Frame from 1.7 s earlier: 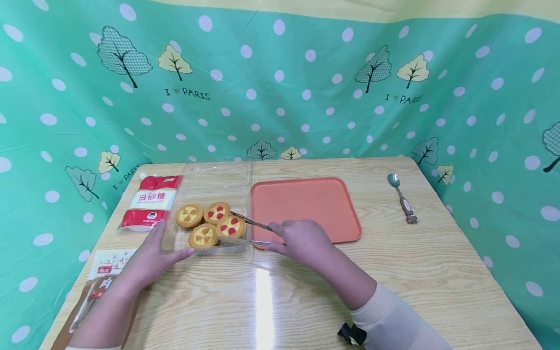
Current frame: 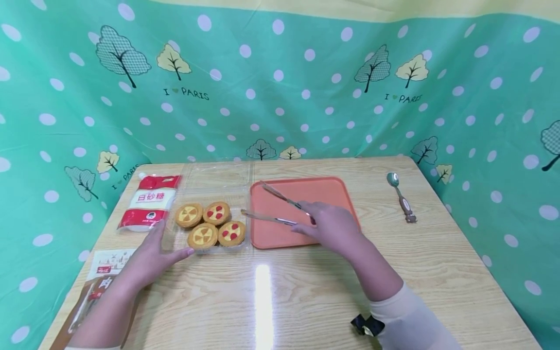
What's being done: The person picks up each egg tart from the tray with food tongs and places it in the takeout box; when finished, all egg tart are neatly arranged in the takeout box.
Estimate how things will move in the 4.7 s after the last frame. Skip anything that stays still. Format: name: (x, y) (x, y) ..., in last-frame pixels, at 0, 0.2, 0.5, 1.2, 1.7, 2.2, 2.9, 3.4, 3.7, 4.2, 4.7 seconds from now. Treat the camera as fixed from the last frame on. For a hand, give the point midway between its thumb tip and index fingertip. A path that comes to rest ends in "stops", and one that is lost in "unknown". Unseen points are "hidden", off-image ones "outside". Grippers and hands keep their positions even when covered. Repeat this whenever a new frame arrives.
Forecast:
metal food tongs: (288, 211) (303, 204) (331, 193) (371, 197) (376, 202) (376, 209) stops
right hand: (292, 218) (305, 213) (333, 198) (374, 200) (382, 206) (378, 217) (373, 201) (339, 182) (306, 176) (259, 185) (249, 189)

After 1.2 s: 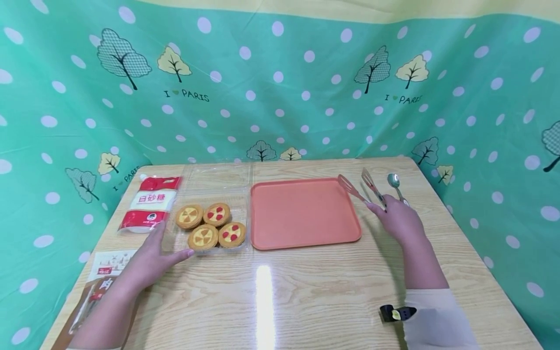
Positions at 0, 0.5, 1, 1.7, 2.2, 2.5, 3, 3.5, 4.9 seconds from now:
metal food tongs: (370, 198) (375, 203) (375, 210) (378, 215) stops
right hand: (374, 200) (382, 207) (379, 218) (373, 202) (339, 183) (306, 177) (259, 187) (249, 190) (246, 191)

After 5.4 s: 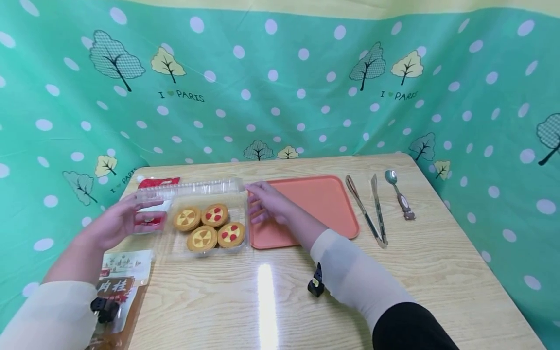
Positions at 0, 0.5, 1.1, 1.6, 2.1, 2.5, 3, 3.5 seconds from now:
left hand: (146, 199) (145, 220) (148, 260) stops
right hand: (242, 188) (242, 205) (243, 241) (240, 253) stops

